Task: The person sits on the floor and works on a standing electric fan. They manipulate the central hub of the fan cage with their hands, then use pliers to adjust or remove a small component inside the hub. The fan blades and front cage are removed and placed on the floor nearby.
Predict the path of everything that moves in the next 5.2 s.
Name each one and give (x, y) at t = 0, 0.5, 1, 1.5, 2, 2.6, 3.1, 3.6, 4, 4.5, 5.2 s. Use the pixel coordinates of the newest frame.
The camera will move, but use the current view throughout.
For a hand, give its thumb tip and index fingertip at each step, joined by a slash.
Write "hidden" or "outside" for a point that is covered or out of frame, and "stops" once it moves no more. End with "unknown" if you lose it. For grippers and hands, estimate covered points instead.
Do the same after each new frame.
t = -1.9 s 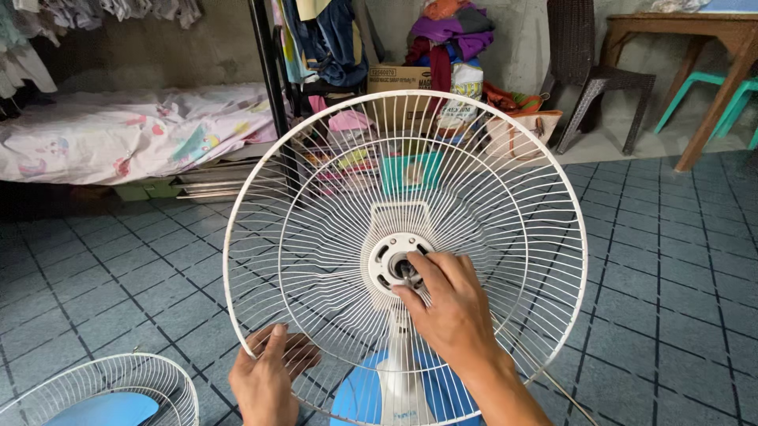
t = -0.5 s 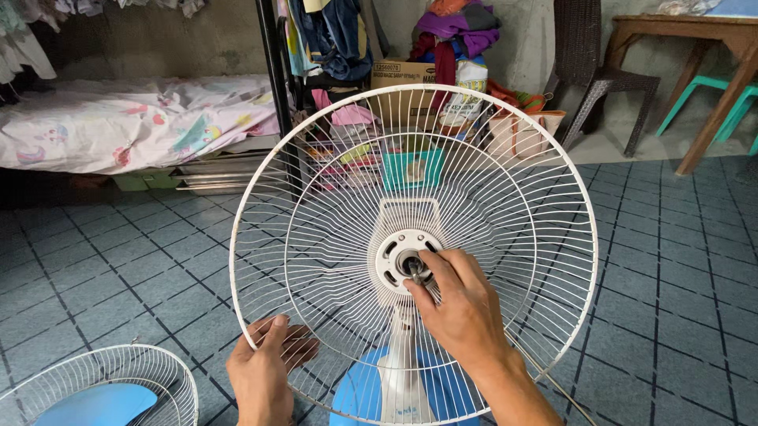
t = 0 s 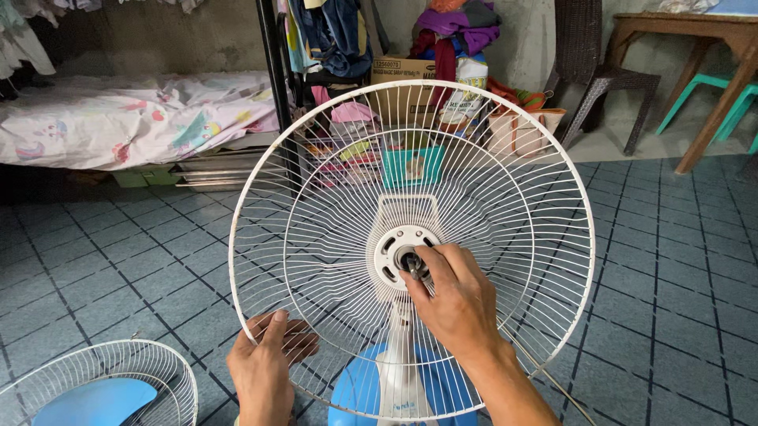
left hand: (279, 313)/(287, 315) (280, 314)/(286, 315) (296, 339)/(302, 340) (345, 371)/(351, 365) (356, 373)/(361, 369) (350, 364)/(351, 360) (354, 364)/(362, 371) (354, 369)/(361, 375) (353, 370)/(357, 376) (358, 380)/(364, 400) (357, 404)/(359, 421)
right hand: (406, 274)/(420, 248) (402, 273)/(417, 251) (402, 269)/(418, 251) (398, 271)/(417, 248) (401, 272)/(418, 250) (402, 269)/(419, 248) (401, 260)/(416, 241) (411, 275)/(423, 243) (414, 282)/(429, 250) (427, 331)/(438, 301) (447, 417)/(449, 394)

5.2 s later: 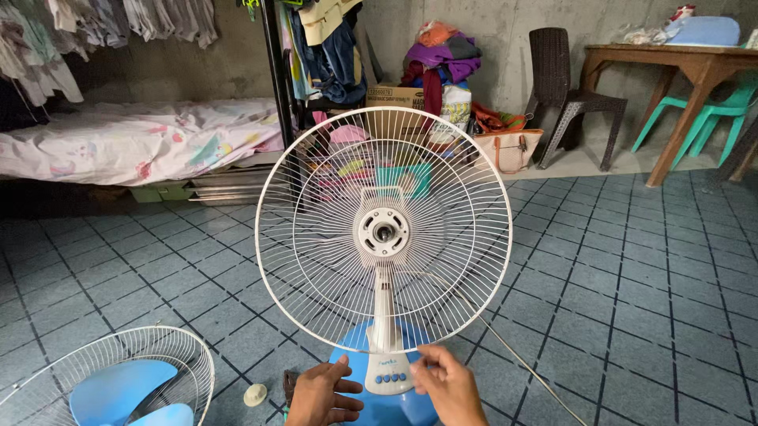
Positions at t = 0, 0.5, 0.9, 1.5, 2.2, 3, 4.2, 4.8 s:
left hand: (344, 356)/(346, 374) (351, 353)/(356, 369) (350, 351)/(355, 367) (348, 347)/(355, 363) (348, 345)/(353, 363) (343, 345)/(351, 359) (329, 337)/(333, 341) (330, 337)/(335, 341)
right hand: (416, 368)/(419, 353) (411, 384)/(414, 369) (413, 379)/(417, 367) (413, 375)/(418, 361) (414, 374)/(416, 358) (416, 370)/(420, 354) (431, 298)/(443, 285) (379, 257)/(382, 256)

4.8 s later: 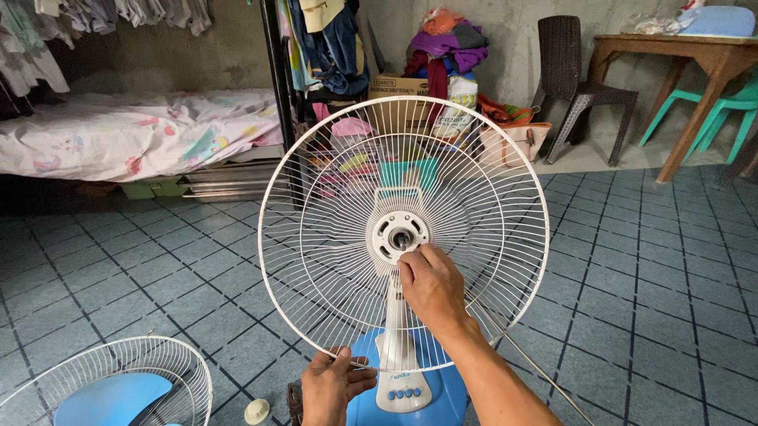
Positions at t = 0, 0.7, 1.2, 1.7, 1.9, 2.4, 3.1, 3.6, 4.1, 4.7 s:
left hand: (344, 349)/(349, 352) (342, 346)/(347, 351) (344, 345)/(351, 352) (346, 344)/(352, 350) (346, 345)/(351, 351) (347, 346)/(353, 351) (354, 351)/(357, 354) (360, 352)/(360, 357) (348, 344)/(352, 350) (354, 347)/(357, 353)
right hand: (401, 263)/(405, 262) (394, 251)/(406, 230) stops

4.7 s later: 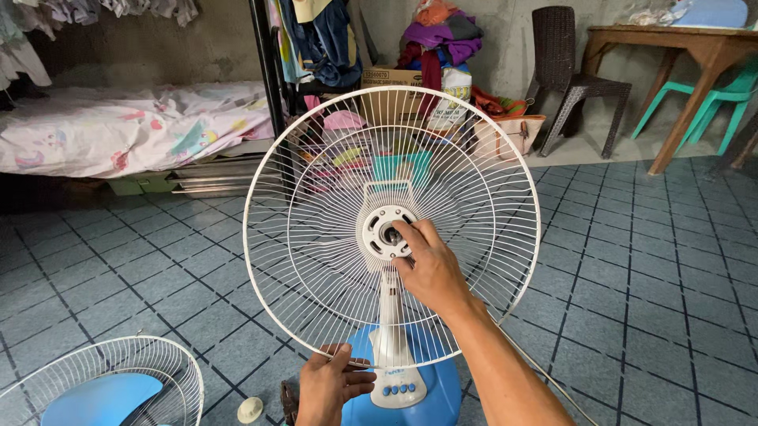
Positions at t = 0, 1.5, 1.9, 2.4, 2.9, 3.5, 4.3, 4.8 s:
left hand: (345, 345)/(347, 351) (343, 346)/(347, 351) (346, 343)/(349, 349) (344, 343)/(349, 349) (349, 341)/(353, 347) (355, 340)/(359, 348) (402, 379)/(404, 385) (500, 387)/(500, 392)
right hand: (393, 262)/(397, 226) (416, 241)/(420, 236) (421, 239)/(425, 238) (419, 249)/(424, 246) (399, 290)/(404, 287) (415, 303)/(417, 302) (486, 361)/(486, 359) (546, 388)/(545, 385)

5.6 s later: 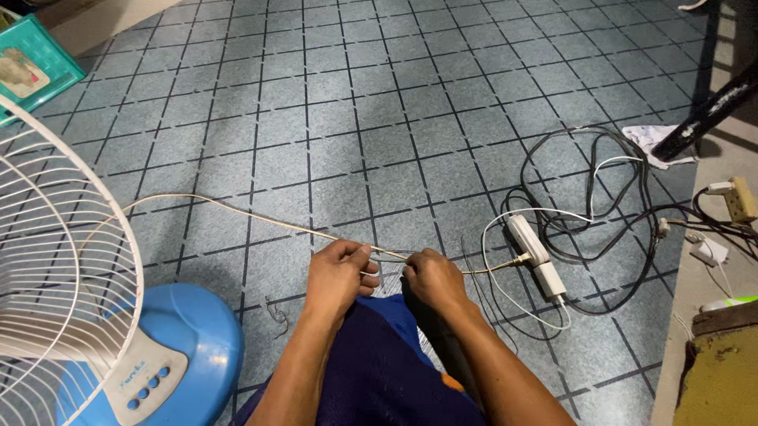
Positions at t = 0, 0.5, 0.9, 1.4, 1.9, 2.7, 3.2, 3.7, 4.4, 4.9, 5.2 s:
short thin metal wire: (397, 263) (385, 266) (370, 247) (228, 318) outside outside outside outside outside outside outside
left hand: (367, 246)/(371, 251) (369, 248)/(374, 255) (347, 245)/(347, 247) (190, 297)/(211, 296) outside outside outside outside outside outside outside
right hand: (405, 268)/(409, 265) (399, 266)/(404, 266) (386, 256)/(387, 252) (259, 314)/(248, 308) outside outside outside outside outside outside outside

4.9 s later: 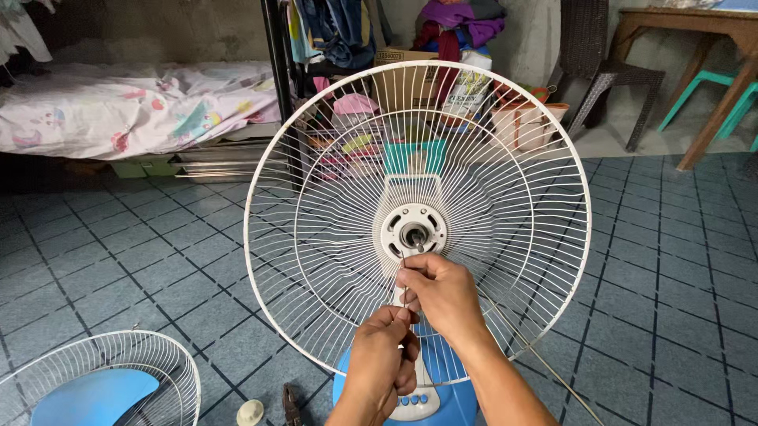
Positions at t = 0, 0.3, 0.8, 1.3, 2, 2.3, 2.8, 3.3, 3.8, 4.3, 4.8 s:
short thin metal wire: (404, 291) (399, 291) (399, 304) (398, 309) (396, 287) (371, 308) (389, 291) (375, 292) (386, 291) (384, 293) (380, 308)
left hand: (402, 311)/(416, 322) (398, 307)/(413, 314) (398, 324)/(409, 336) (399, 331)/(410, 343) (394, 290)/(408, 299) (394, 284)/(406, 289) (394, 272)/(402, 277) stops
right hand: (401, 274)/(398, 268) (397, 274)/(394, 273) (397, 268)/(389, 267) (394, 275)/(397, 271) (415, 268)/(419, 251) (402, 265)/(401, 260) (409, 250)/(411, 231) (408, 251)/(409, 234) stops

